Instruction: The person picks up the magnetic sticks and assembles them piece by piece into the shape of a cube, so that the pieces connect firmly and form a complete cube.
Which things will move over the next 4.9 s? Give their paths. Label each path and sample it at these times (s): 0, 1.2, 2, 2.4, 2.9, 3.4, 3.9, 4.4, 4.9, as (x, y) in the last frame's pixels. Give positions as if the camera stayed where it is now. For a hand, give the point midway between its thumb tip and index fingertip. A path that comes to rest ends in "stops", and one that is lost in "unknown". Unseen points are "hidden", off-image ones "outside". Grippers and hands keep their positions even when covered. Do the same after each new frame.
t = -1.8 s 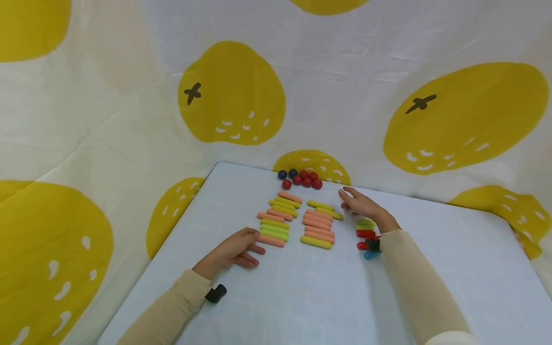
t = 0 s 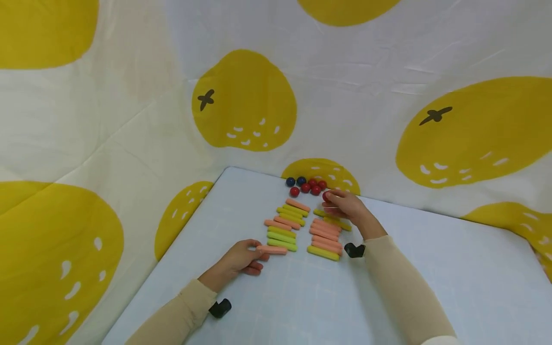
long pink magnetic stick: (273, 249) (301, 258) (298, 297) (297, 296) (297, 297) (298, 298) (300, 293) (304, 295) (321, 307)
red magnetic ball: (328, 196) (315, 238) (300, 270) (301, 268) (300, 269) (299, 269) (298, 266) (298, 267) (301, 284)
long yellow magnetic stick: (323, 253) (323, 253) (323, 253) (323, 253) (323, 253) (322, 253) (323, 254) (319, 262) (313, 266)
left hand: (262, 253) (295, 269) (300, 272) (302, 273) (301, 274) (301, 275) (300, 270) (300, 272) (304, 291)
right hand: (326, 195) (310, 237) (296, 269) (318, 263) (339, 259) (335, 255) (336, 253) (331, 257) (316, 254)

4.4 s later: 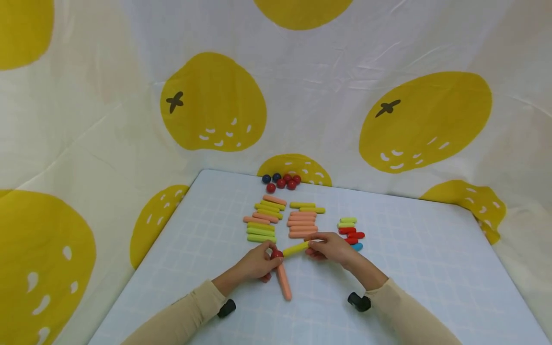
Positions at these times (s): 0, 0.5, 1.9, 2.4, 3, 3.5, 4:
long pink magnetic stick: (284, 282) (300, 289) (297, 288) (297, 288) stops
red magnetic ball: (277, 256) (280, 270) (273, 283) stops
long yellow magnetic stick: (296, 249) (291, 255) (277, 259) (275, 255) (273, 253) (274, 256) (280, 259)
red magnetic ball: (291, 185) (291, 185) (291, 185) (291, 185) (289, 183) (290, 196) (286, 235)
left hand: (280, 261) (284, 278) (281, 257) stops
right hand: (307, 245) (293, 244) (320, 192) (300, 186) (288, 185) (290, 196) (285, 235)

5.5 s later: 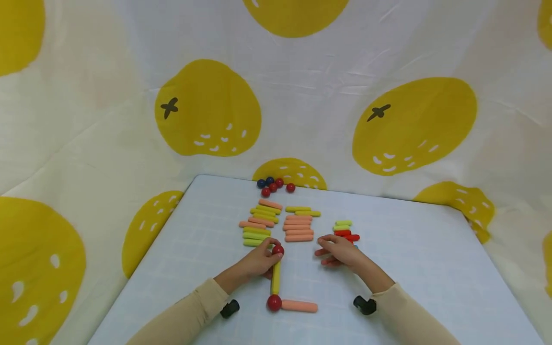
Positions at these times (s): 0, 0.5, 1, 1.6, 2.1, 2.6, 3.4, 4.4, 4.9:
long pink magnetic stick: (299, 238) (299, 238) (295, 238) (297, 247) (295, 253) stops
red magnetic ball: (291, 188) (291, 188) (291, 188) (291, 188) (291, 188) (291, 188) (291, 188) (291, 189) (313, 218)
right hand: (318, 244) (312, 237) (307, 238) (307, 245) (307, 253) (310, 254) (301, 192) (289, 189) (312, 216)

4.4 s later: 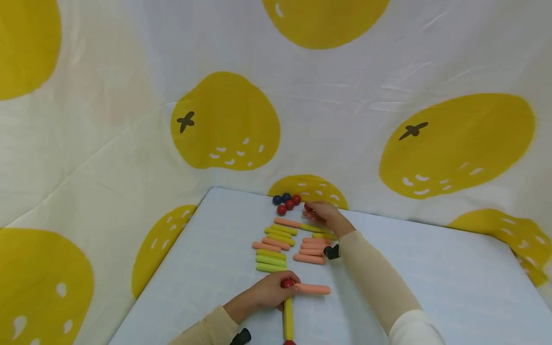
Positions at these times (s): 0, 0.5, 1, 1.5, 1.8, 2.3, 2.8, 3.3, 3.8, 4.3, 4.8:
long pink magnetic stick: outside outside (321, 342) outside outside outside (330, 343) (330, 339) stops
red magnetic ball: (289, 342) outside outside outside outside outside outside outside stops
long yellow magnetic stick: (288, 317) (288, 317) (290, 313) (289, 323) (288, 333) (289, 334) outside outside stops
red magnetic ball: (287, 284) (286, 282) (286, 280) (284, 286) (281, 297) (275, 317) (269, 340) outside outside outside outside
long pink magnetic stick: (312, 288) (311, 287) (310, 281) (309, 290) (303, 295) (303, 295) (286, 312) (279, 329) (280, 327) (276, 324) (277, 321)
red magnetic ball: (309, 206) (334, 244) (336, 282) (331, 289) (324, 289) (324, 291) (297, 295) (287, 301) (288, 299) (282, 296) (281, 294)
long pink magnetic stick: (309, 259) (309, 259) (309, 259) (309, 259) (309, 259) (309, 259) (309, 259) (309, 259) (309, 259) (309, 262) (305, 286)
left hand: (300, 291) (298, 290) (298, 287) (293, 298) (286, 307) (288, 307) (276, 334) (282, 312) (291, 302) (283, 299) (283, 298)
right hand: (307, 206) (332, 240) (333, 278) (328, 284) (321, 287) outside (334, 333) (328, 303) (327, 263) (320, 261) (315, 284)

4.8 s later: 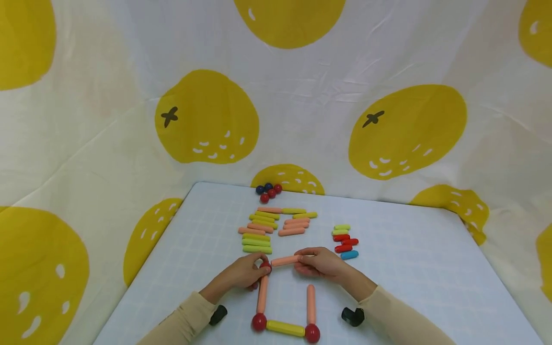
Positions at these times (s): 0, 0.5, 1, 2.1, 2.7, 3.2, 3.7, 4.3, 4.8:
long pink magnetic stick: (310, 304) (311, 304) (309, 304) (304, 293) stops
red magnetic ball: (312, 334) (312, 333) (311, 332) (310, 319) stops
long yellow magnetic stick: (285, 329) (285, 328) (285, 330) (284, 321) stops
red magnetic ball: (264, 198) (264, 198) (264, 198) (264, 198) (264, 198) (263, 197) (263, 197) (274, 193) (299, 235)
right hand: (296, 259) (297, 265) (296, 270) (298, 271) (292, 208) (265, 194) (260, 199) (271, 197) (294, 238)

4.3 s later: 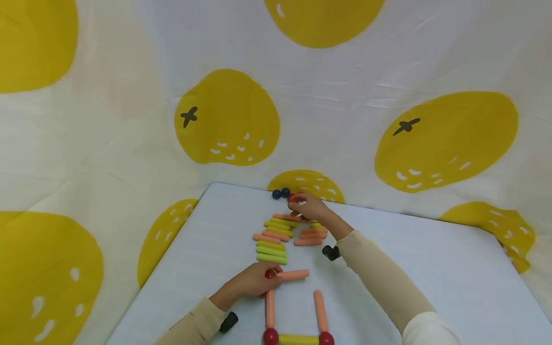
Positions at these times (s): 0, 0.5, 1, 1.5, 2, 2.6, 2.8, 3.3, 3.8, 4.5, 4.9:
long pink magnetic stick: (321, 310) (321, 310) (321, 310) (321, 310) (321, 310) (324, 311) (323, 314) (323, 307) (325, 301) (338, 285) (338, 281)
red magnetic ball: (326, 339) (326, 339) (326, 339) (326, 339) (326, 339) (326, 342) (324, 344) (325, 338) (327, 329) (340, 310) (340, 306)
long yellow magnetic stick: (298, 339) (298, 339) (298, 339) (298, 339) (298, 339) (299, 335) (297, 337) (299, 333) (301, 328) (315, 308) (315, 302)
red magnetic ball: (271, 336) (271, 336) (271, 336) (271, 336) (271, 336) (274, 328) (272, 328) (272, 327) (275, 326) (290, 304) (291, 298)
long pink magnetic stick: (270, 308) (270, 308) (270, 308) (270, 308) (270, 308) (277, 300) (276, 301) (275, 299) (276, 298) (292, 280) (293, 275)
red magnetic ball: (271, 274) (272, 274) (275, 272) (280, 268) (280, 267) (280, 267) (280, 267) (278, 266) (279, 267) (296, 252) (297, 249)
long pink magnetic stick: (293, 275) (294, 274) (296, 273) (301, 271) (301, 270) (301, 270) (301, 271) (299, 270) (300, 270) (315, 259) (317, 256)
red magnetic ball: (293, 200) (319, 249) (319, 271) (323, 271) (323, 270) (323, 271) (323, 272) (322, 270) (322, 270) (337, 262) (338, 259)
left hand: (282, 283) (283, 284) (285, 279) (289, 276) (289, 276) (290, 276) (290, 276) (289, 275) (290, 274) (305, 259) (305, 255)
right hand: (289, 204) (313, 251) (314, 273) (323, 273) (334, 291) (317, 304) (316, 306) (321, 297) (324, 292) (337, 277) (340, 274)

